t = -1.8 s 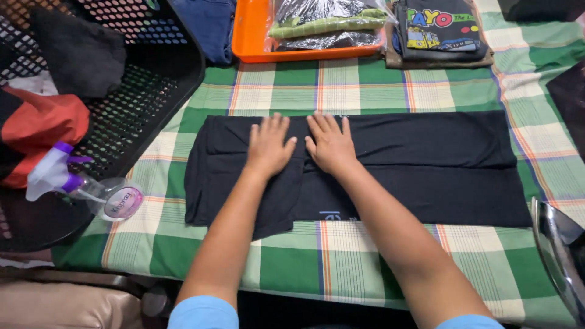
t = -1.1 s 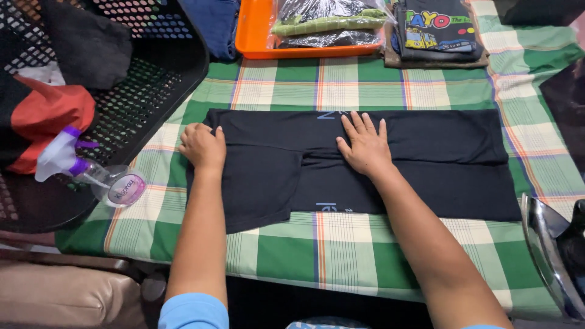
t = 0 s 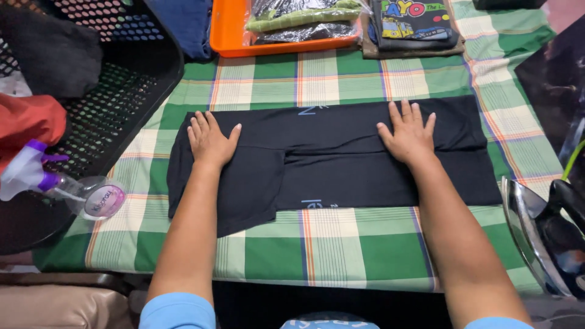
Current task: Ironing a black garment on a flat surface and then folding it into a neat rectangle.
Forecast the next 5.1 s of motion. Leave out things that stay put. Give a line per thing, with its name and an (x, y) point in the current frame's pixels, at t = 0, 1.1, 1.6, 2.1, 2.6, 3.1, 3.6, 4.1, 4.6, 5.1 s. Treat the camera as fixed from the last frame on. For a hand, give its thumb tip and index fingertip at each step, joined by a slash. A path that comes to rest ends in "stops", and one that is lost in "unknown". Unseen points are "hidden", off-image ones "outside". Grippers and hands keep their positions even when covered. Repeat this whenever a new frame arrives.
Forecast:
left hand: (240, 126)/(207, 115) (353, 140)/(347, 140) (381, 139)/(374, 115) (352, 134)/(337, 111) (249, 129)/(229, 113) (239, 128)/(210, 117) (240, 128)/(212, 116) (243, 125)/(206, 113) (292, 128)/(284, 110) (233, 127)/(212, 112)
right hand: (381, 125)/(392, 106) (394, 125)/(406, 104) (418, 119)/(439, 103) (412, 122)/(410, 104) (427, 117)/(448, 103) (380, 127)/(390, 108) (430, 120)/(450, 106) stops

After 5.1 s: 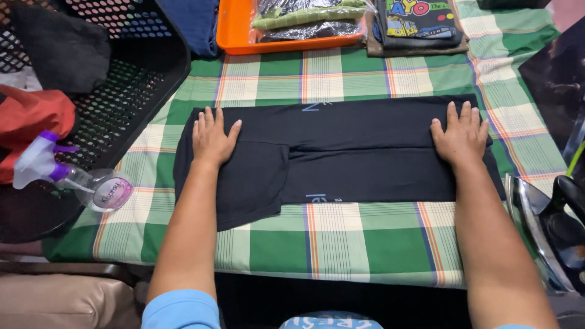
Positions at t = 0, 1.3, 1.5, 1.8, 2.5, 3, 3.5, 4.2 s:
left hand: (239, 122)/(218, 107) (264, 125)/(243, 111) (249, 124)/(222, 114) (238, 130)/(223, 116) (274, 126)/(259, 109) (360, 140)/(359, 131) (400, 143)/(395, 140) (404, 159)/(393, 129)
right hand: (435, 120)/(453, 104) (424, 119)/(441, 102) (427, 118)/(447, 103) (426, 117)/(449, 101) (375, 126)/(389, 105) (470, 136)/(487, 133) (491, 135)/(495, 137) (413, 135)/(422, 115)

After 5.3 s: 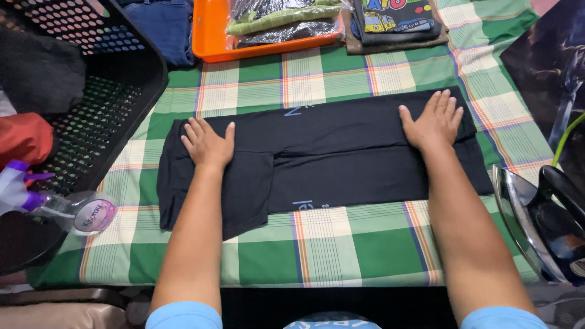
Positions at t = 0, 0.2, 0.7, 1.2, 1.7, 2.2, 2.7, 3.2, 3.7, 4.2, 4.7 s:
black and chrome iron with green cord: (540, 224) (540, 224) (540, 224) (535, 220) (491, 126) (418, 98) (423, 102) (433, 102) (440, 100) (441, 104) (378, 115)
left hand: (233, 125)/(199, 120) (226, 125)/(191, 122) (226, 125)/(187, 121) (249, 120)/(214, 108) (351, 124)/(330, 103) (352, 128)/(322, 108) stops
right hand: (403, 108)/(438, 96) (418, 108)/(454, 99) (432, 126)/(461, 99) (550, 199)/(578, 209) (518, 115)/(523, 89) (418, 88)/(414, 72) (424, 90)/(426, 78) (434, 89)/(440, 79) (446, 86)/(450, 78) (448, 90)/(452, 81) (379, 93)/(374, 91)

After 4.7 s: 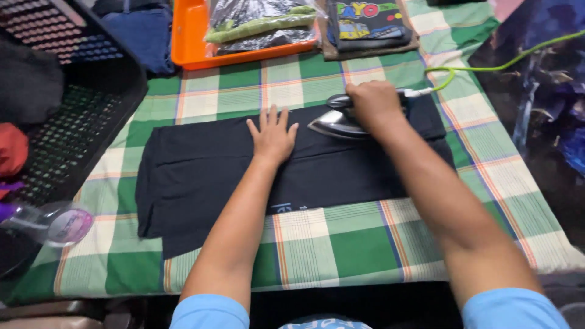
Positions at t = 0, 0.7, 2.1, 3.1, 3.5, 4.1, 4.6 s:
black and chrome iron with green cord: (355, 119) (383, 121) (358, 107) (386, 118) (402, 112) (328, 129) (334, 125)
left hand: (297, 126)/(285, 110) (297, 126)/(282, 112) (295, 127)/(280, 111) (296, 127)/(281, 111) (296, 127)/(281, 112) (278, 133)/(268, 114) (272, 133)/(260, 114)
right hand: (355, 98)/(350, 96) (385, 113)/(379, 101) (359, 86)/(355, 83) (389, 109)/(383, 96) (407, 107)/(400, 91) (328, 117)/(318, 110) (337, 110)/(329, 102)

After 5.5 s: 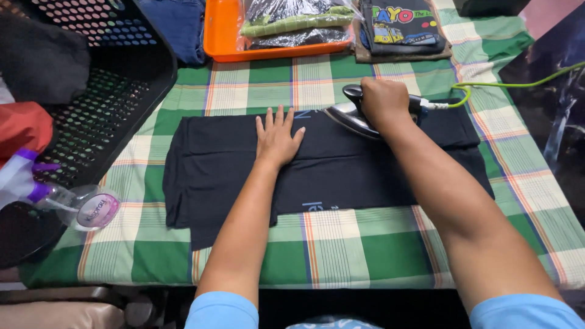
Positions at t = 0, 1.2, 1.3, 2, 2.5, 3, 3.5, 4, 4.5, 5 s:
black and chrome iron with green cord: (369, 116) (387, 125) (389, 123) (333, 123) (328, 123) (338, 132) (341, 133) (330, 127) (301, 122) (300, 121)
left hand: (304, 130)/(291, 111) (304, 129)/(291, 111) (303, 129)/(290, 110) (265, 133)/(249, 117) (265, 135)/(242, 118) (265, 138)/(257, 117) (266, 134)/(247, 117) (266, 134)/(242, 118) (251, 134)/(237, 118) (245, 133)/(233, 118)
right hand: (369, 95)/(368, 91) (389, 116)/(386, 105) (392, 110)/(387, 100) (332, 112)/(325, 103) (325, 108)/(321, 103) (341, 124)/(333, 114) (344, 128)/(335, 115) (332, 117)/(329, 105) (297, 107)/(290, 98) (296, 111)/(288, 102)

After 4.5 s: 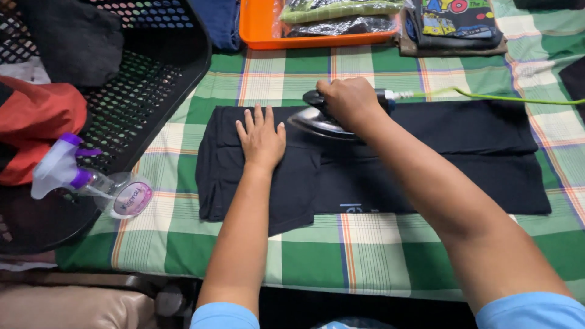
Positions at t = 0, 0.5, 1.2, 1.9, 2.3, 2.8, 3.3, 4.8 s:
black and chrome iron with green cord: (335, 116) (334, 115) (331, 114) (324, 115) (300, 114) (294, 118) (279, 115) (268, 115)
left hand: (282, 126)/(269, 108) (277, 125)/(264, 109) (267, 122)/(246, 109) (223, 111)/(209, 99) (225, 111)/(215, 108) (228, 107)/(219, 110) (226, 106)/(221, 108) (222, 110)/(216, 113)
right hand: (333, 100)/(326, 90) (331, 104)/(324, 94) (327, 93)/(324, 89) (324, 102)/(319, 89) (294, 90)/(289, 92) (290, 102)/(283, 96) (273, 99)/(265, 92) (263, 97)/(257, 92)

